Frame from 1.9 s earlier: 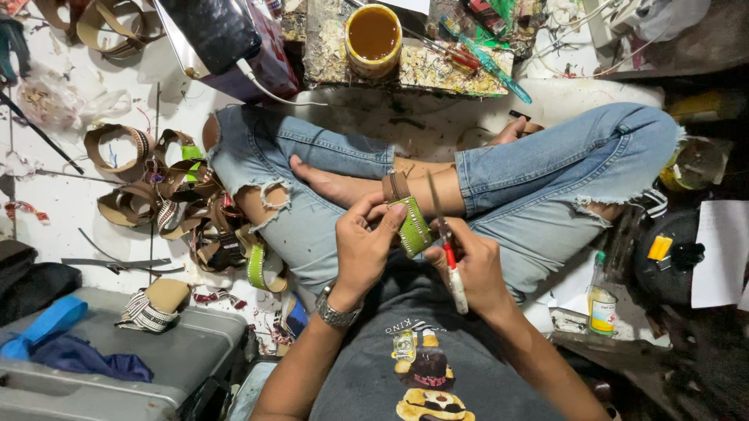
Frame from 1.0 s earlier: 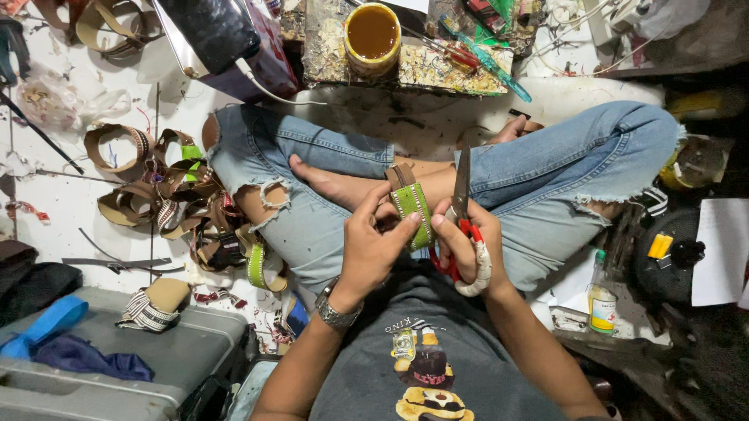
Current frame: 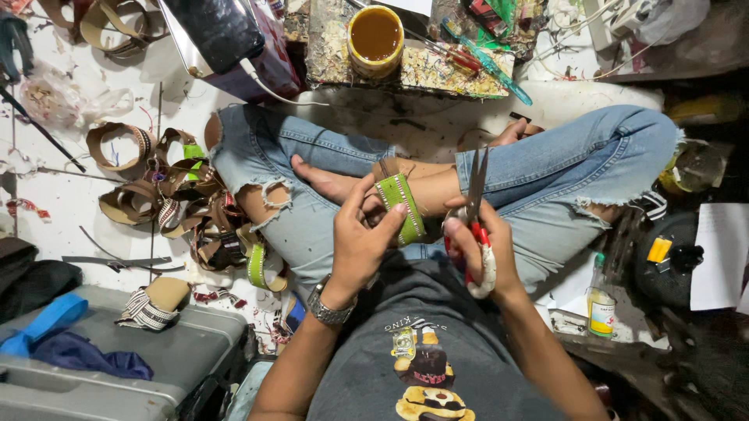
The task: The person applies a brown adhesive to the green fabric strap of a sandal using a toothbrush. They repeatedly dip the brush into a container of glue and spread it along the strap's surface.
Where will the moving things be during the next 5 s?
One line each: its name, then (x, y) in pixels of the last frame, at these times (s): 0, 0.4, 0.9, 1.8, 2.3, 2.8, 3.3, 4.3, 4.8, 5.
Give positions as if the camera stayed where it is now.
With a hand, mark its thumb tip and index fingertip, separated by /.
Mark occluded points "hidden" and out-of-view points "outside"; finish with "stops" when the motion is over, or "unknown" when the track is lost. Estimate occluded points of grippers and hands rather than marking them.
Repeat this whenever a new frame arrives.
green studded sandal strap: (399, 203) (398, 202) (403, 204) (394, 200) (399, 203) (398, 203) (387, 199) (385, 200) stops
red and white handled scissors: (474, 227) (441, 251) (439, 250) (462, 243) (440, 252) (441, 249) (444, 249) (459, 243) (466, 232) (466, 238)
left hand: (403, 206)/(378, 169) (402, 204)/(374, 168) (408, 205)/(384, 167) (393, 202)/(364, 169) (398, 205)/(370, 172) (398, 204)/(370, 170) (389, 198)/(355, 166) stops
right hand: (450, 223)/(447, 207) (416, 261)/(426, 233) (417, 259)/(429, 234) (443, 240)/(436, 211) (414, 262)/(421, 231) (424, 262)/(428, 234) (425, 261)/(425, 222) (443, 240)/(435, 232) (461, 221)/(435, 223) (439, 231)/(441, 212)

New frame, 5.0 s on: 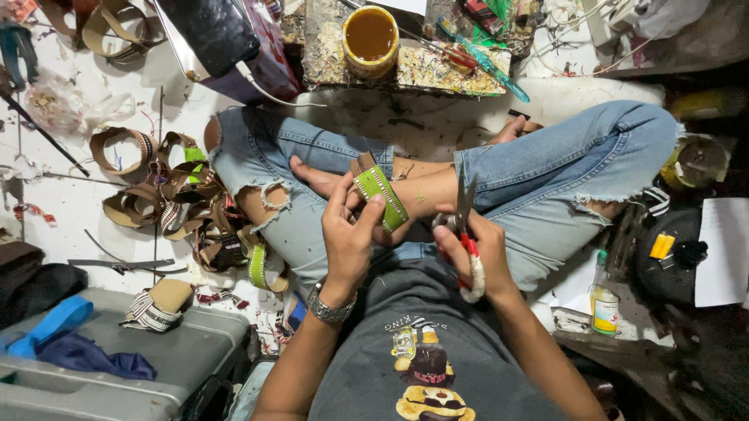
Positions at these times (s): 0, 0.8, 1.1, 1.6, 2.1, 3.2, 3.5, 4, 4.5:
red and white handled scissors: (463, 236) (449, 208) stops
teal toothbrush: (486, 63) (486, 63) (486, 63) (478, 54) (423, 61) (419, 74) (483, 91) (441, 175) (432, 193)
left hand: (380, 197)/(354, 165) (372, 193)/(361, 168) (384, 200)/(377, 182) (365, 194)/(365, 182) (373, 194)/(366, 179) (372, 191)/(363, 171) (364, 185)/(357, 170) (383, 184)/(380, 173) (382, 185)/(381, 172)
right hand: (436, 229)/(439, 211) (438, 201)/(440, 188) (447, 157)/(443, 151) (510, 81)/(506, 68) (462, 73)/(452, 59) (459, 99)/(438, 83) (506, 129)/(489, 119) (457, 194)/(438, 183) (446, 199)/(435, 185)

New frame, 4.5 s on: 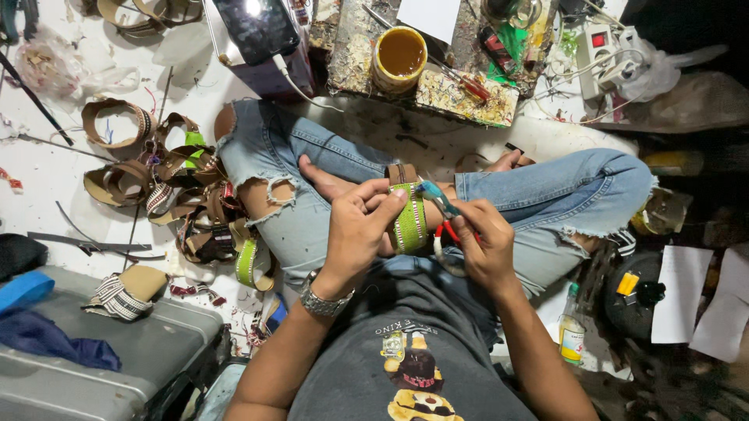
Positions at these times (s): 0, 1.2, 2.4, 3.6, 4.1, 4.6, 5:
teal toothbrush: (446, 207) (456, 209) (459, 208) (468, 211) (461, 225) (456, 220) (457, 232)
left hand: (404, 193)/(402, 181) (398, 191)/(390, 177) (399, 198)/(395, 182) (397, 191)/(390, 175) (382, 182)/(380, 166) stops
right hand: (457, 215)/(448, 201) (478, 220)/(469, 204) (488, 216)/(480, 199) (497, 218)/(486, 203) (488, 231)/(477, 214) (485, 225)/(477, 212) (490, 235)/(478, 223)

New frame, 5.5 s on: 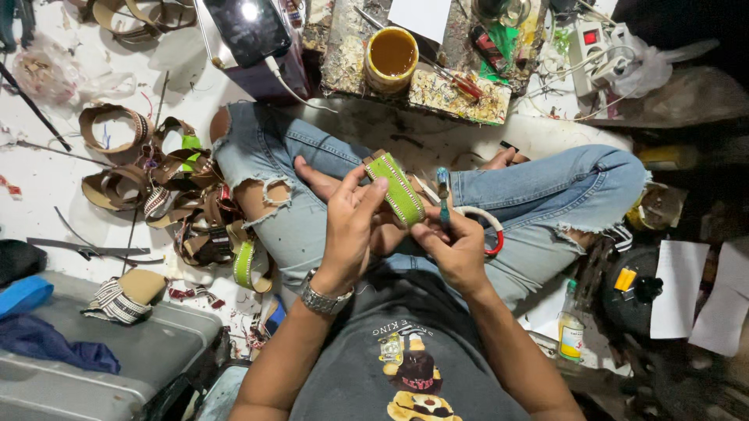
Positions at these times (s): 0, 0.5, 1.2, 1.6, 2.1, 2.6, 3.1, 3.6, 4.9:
green studded sandal strap: (396, 191) (386, 191) (366, 179) (367, 181) (373, 181) (382, 191) stops
teal toothbrush: (444, 200) (446, 158) (418, 58) (434, 63) (436, 115) (425, 181) (430, 178) (433, 189) (435, 207)
left hand: (388, 181)/(382, 162) (371, 184)/(371, 176) (358, 177)/(357, 165) (357, 174)/(355, 167) (368, 171)/(368, 165) (379, 178)/(377, 166) stops
right hand: (413, 229)/(416, 216) (441, 186)/(423, 175) (446, 77)/(433, 60) (470, 96)/(458, 73) (462, 147)/(451, 125) (443, 201)/(434, 182) (452, 194)/(441, 178) (463, 202)/(454, 186) (469, 214)/(461, 201)

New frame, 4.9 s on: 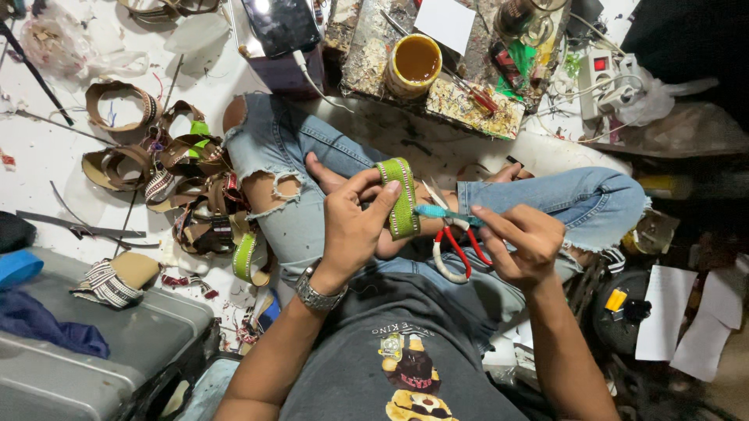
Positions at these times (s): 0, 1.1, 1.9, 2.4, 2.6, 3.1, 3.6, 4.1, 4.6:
green studded sandal strap: (400, 199) (393, 185) (388, 188) (393, 193) stops
teal toothbrush: (449, 215) (446, 178) (451, 67) (460, 121) (457, 159) (444, 201) (448, 203) (444, 205) (443, 210)
left hand: (400, 185)/(397, 171) (399, 187)/(398, 179) (385, 182)/(384, 180) (388, 179)/(387, 175) (390, 179)/(389, 176) (391, 180)/(391, 174) (392, 180)/(392, 175) (388, 177)/(388, 174) (385, 174)/(386, 173)
right hand: (483, 225)/(476, 211) (427, 197)/(428, 178) (481, 90)/(468, 76) (484, 156)/(475, 133) (479, 188)/(472, 169) (465, 218)/(459, 202) (480, 217)/(472, 201) (475, 218)/(467, 206) (477, 222)/(468, 212)

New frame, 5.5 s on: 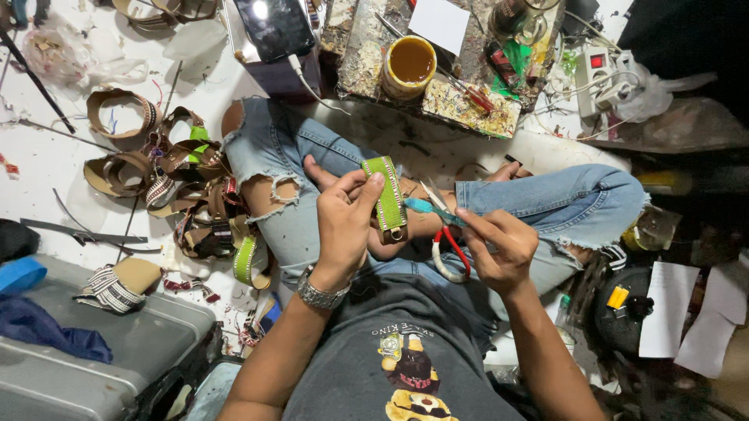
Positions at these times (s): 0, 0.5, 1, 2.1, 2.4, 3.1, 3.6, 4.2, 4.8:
green studded sandal strap: (386, 198) (386, 200) (396, 213) (433, 214) (446, 210) (425, 184) (405, 183) (442, 199) (376, 181)
teal toothbrush: (438, 210) (436, 214) (446, 186) (478, 166) (499, 179) (523, 181) (451, 190) (510, 150) (449, 95)
left hand: (380, 175)/(381, 171) (380, 179)/(382, 176) (399, 195)/(397, 193) (424, 238)/(434, 202) (422, 244)/(442, 219) (423, 193)/(430, 156) (377, 183)/(358, 147) (416, 200)/(426, 185) (377, 179)/(376, 170)
right hand: (466, 226)/(458, 211) (467, 225)/(458, 213) (476, 201)/(468, 189) (500, 188)/(474, 152) (522, 210)/(500, 163) (522, 207)/(511, 173) (444, 201)/(423, 183) (453, 191)/(491, 144) (469, 121)/(467, 103)

